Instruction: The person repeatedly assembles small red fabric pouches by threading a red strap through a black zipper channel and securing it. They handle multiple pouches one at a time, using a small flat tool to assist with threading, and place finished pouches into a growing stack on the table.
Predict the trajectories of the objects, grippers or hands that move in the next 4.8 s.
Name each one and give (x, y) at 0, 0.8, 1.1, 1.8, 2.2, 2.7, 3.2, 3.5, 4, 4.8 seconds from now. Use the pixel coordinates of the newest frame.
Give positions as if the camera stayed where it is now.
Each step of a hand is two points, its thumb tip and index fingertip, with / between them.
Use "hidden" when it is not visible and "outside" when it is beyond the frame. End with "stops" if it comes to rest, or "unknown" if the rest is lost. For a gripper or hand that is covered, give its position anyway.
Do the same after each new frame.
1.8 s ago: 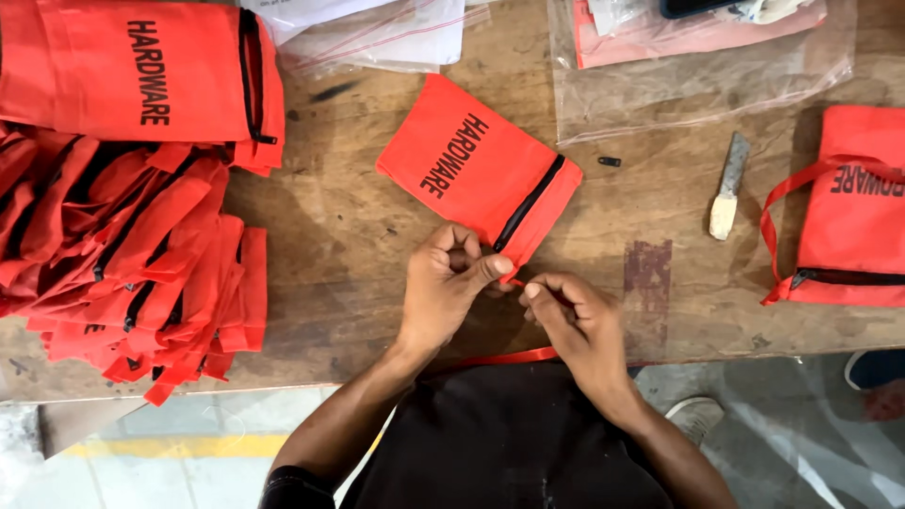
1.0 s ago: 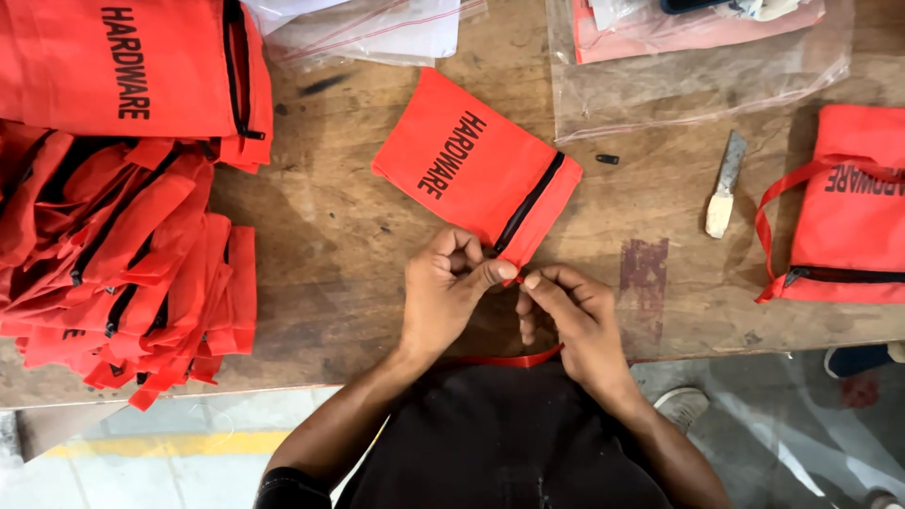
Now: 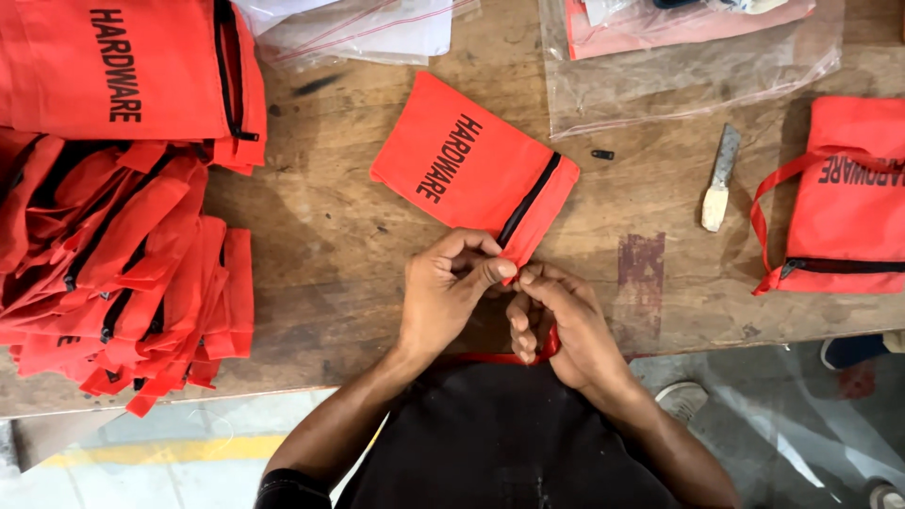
long red ribbon strap: (523, 359) (514, 357) (510, 357) (509, 352) (510, 347) (509, 343) (508, 342) (510, 339) (495, 354) (508, 295)
left hand: (509, 262)/(499, 250) (500, 276)/(505, 256) (500, 273)/(505, 258) (507, 274)/(509, 258) (509, 277)/(511, 260) (511, 283)/(511, 262) (504, 280)/(503, 251) (490, 260)/(499, 251) (492, 272)/(491, 265) (527, 316)/(514, 270)
right hand: (532, 274)/(521, 285) (551, 289)/(537, 298) (548, 290)/(534, 298) (529, 289)/(521, 291) (533, 296)/(530, 273) (531, 298)/(545, 281) (529, 290)/(539, 284) (526, 285)/(535, 279) (514, 293)/(513, 269) (529, 260)/(528, 262)

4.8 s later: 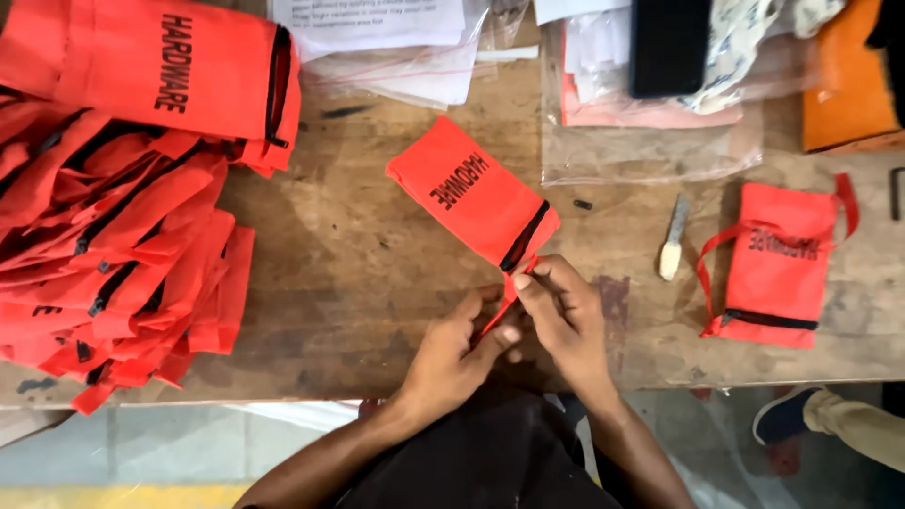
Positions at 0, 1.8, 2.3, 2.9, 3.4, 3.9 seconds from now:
red HARDWARE zipper pouch: (474, 195) hidden hidden (539, 273) (596, 276) (544, 242)
long red ribbon strap: (501, 311) hidden hidden hidden (469, 391) (609, 280)
right hand: (522, 280)/(521, 282) (659, 240)/(673, 230) unknown

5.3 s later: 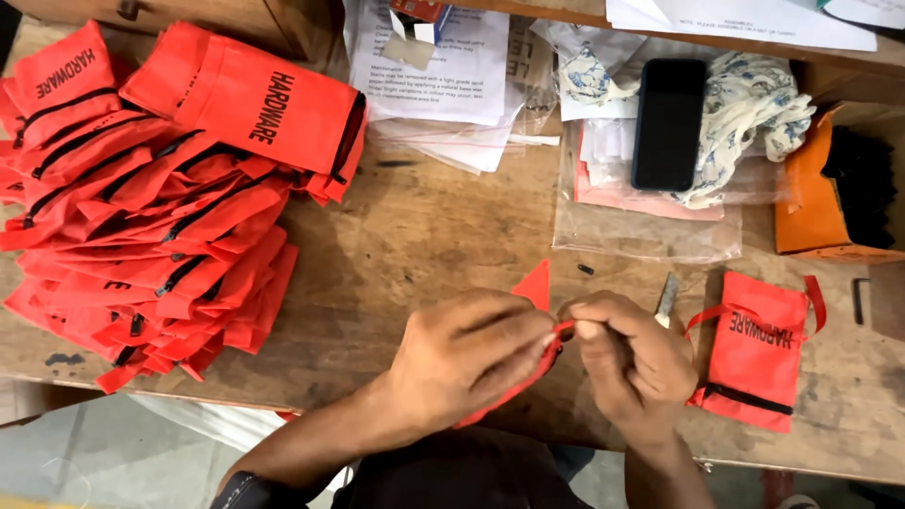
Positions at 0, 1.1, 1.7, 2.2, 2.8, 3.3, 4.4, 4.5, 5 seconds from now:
red HARDWARE zipper pouch: (526, 346) (512, 407) (540, 391) (527, 392) (565, 395) (514, 417) (531, 153) stops
long red ribbon strap: (563, 328) (568, 343) (564, 332) (564, 319) (589, 350) (571, 402) (521, 316) (531, 321) (510, 339)
flat blade with taped handle: (666, 301) (666, 301) (666, 301) (666, 301) (666, 301) (666, 301) (666, 301) (675, 307) (555, 352)
left hand: (543, 351)/(548, 324) (547, 347)/(569, 323) (538, 332)/(544, 336) (544, 324)/(547, 333) (536, 332)/(545, 334) (538, 366)/(541, 353) (494, 387)/(508, 369) (502, 395)/(519, 377) (495, 414)/(518, 367)
right hand: (579, 323)/(581, 310) (573, 326)/(560, 325) (555, 349)/(586, 311) (564, 339)/(578, 334) (606, 356)/(607, 352) (564, 390)/(572, 354) (657, 332)/(681, 319) (664, 334)/(684, 322) (568, 386)/(569, 367)

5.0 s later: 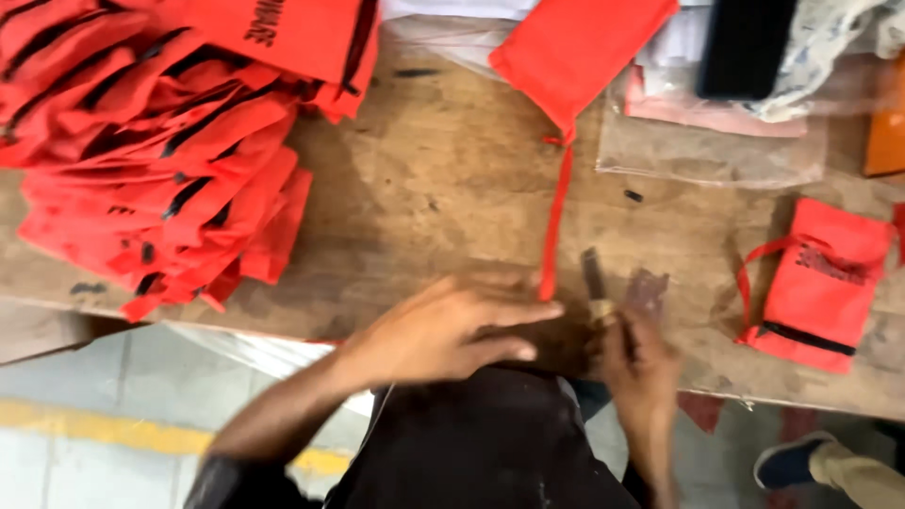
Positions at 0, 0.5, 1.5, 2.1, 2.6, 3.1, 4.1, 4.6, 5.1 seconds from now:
red HARDWARE zipper pouch: (580, 49) (580, 49) (580, 49) (580, 49) (853, 27) (852, 294) (820, 270) stops
red HARDWARE zipper pouch: (276, 25) (276, 25) (276, 25) (276, 25) (276, 25) (276, 25) (277, 34) (503, 150) (510, 159)
long red ribbon strap: (549, 276) (521, 324) (488, 282) (358, 253) (413, 226) (422, 225) (396, 228) (429, 252) (511, 277)
flat blade with taped handle: (597, 287) (539, 326) (771, 305) (576, 283) (576, 283) (576, 283) (576, 283) (609, 280) (646, 277)
left hand: (529, 356)/(556, 307) (548, 242)/(560, 245) (485, 293)/(489, 266) (349, 253)/(343, 220) (401, 252)/(406, 226) (410, 247)/(415, 223) (399, 258)/(394, 233) (420, 273)/(425, 248) (498, 302)/(506, 269)
right hand: (610, 324)/(612, 304) (557, 339)/(556, 322) (753, 298)/(756, 298) (599, 231)/(618, 195) outside (884, 398)/(879, 349) (372, 57)/(362, 45) (515, 253)/(512, 208) (654, 297)/(661, 277)

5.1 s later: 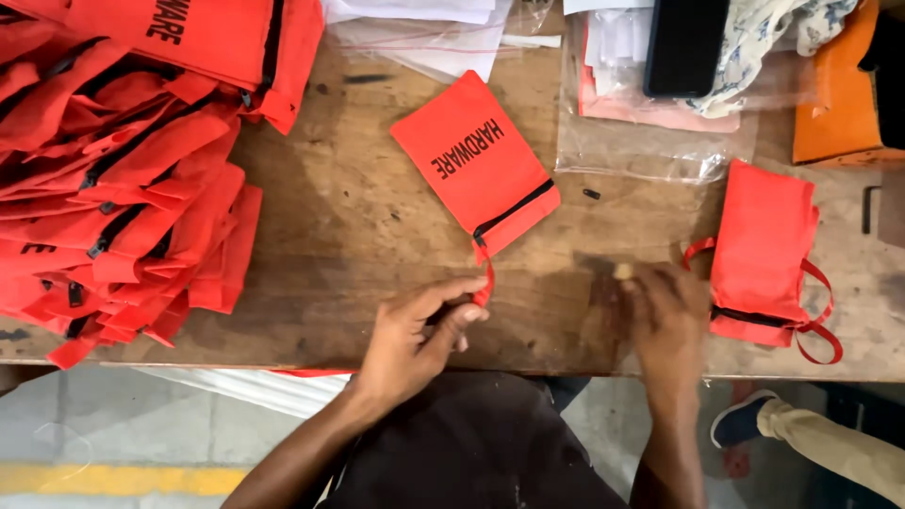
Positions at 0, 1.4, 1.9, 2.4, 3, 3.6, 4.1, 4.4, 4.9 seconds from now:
red HARDWARE zipper pouch: (475, 163) (516, 184) (472, 171) (546, 219) (537, 245) (473, 190) (486, 166) (494, 161) (499, 159)
long red ribbon strap: (485, 286) (491, 293) (508, 302) (527, 313) (479, 347) (368, 349) (387, 325) stops
flat blade with taped handle: (611, 269) (633, 258) stops
left hand: (473, 312)/(479, 278) (452, 267)/(448, 247) unknown
right hand: (623, 290)/(629, 270) (557, 261)/(541, 264) (465, 249)/(464, 247) (543, 286)/(536, 277) (567, 285)/(552, 288) (540, 235)/(527, 243) (542, 217)/(527, 227) (545, 221)/(531, 231) (543, 224)/(528, 234)

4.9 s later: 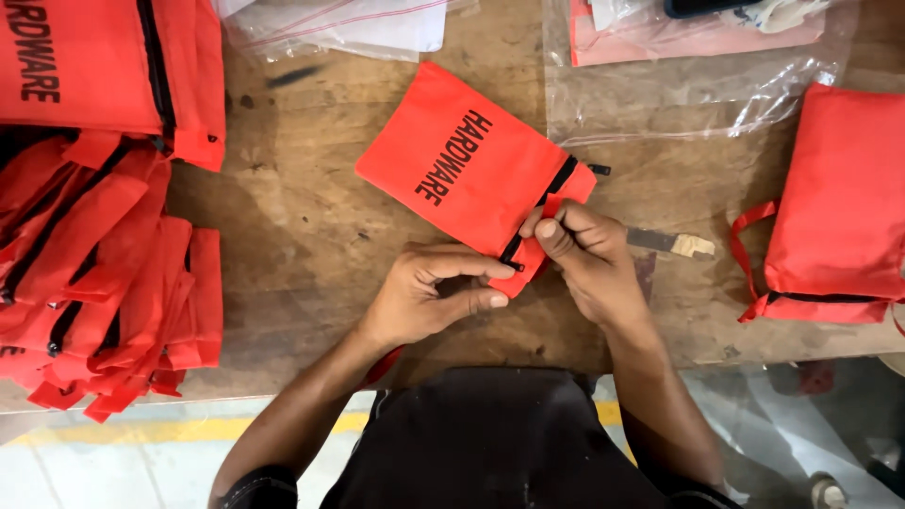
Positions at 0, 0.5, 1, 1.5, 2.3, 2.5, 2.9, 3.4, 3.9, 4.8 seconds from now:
long red ribbon strap: (382, 368) (384, 369) (433, 332) (440, 331) (510, 350) (509, 352) (507, 387) (512, 389) (516, 377) (503, 368)
left hand: (500, 300)/(507, 270) (500, 304)/(505, 274) (497, 306)/(504, 275) (497, 303)/(504, 271) (500, 264)/(497, 253) (504, 259)/(479, 253) (499, 258)/(451, 259) (504, 255)/(463, 253) (504, 258)/(472, 256) (509, 271)/(486, 258)
right hand: (547, 224)/(532, 234) (540, 226)/(524, 234) (538, 231)/(521, 236) (541, 231)/(526, 240) (564, 301)/(546, 291) (564, 303)/(545, 293) (562, 307)/(536, 316) (539, 302)/(522, 329) (530, 288)/(524, 317) (532, 293)/(528, 301)

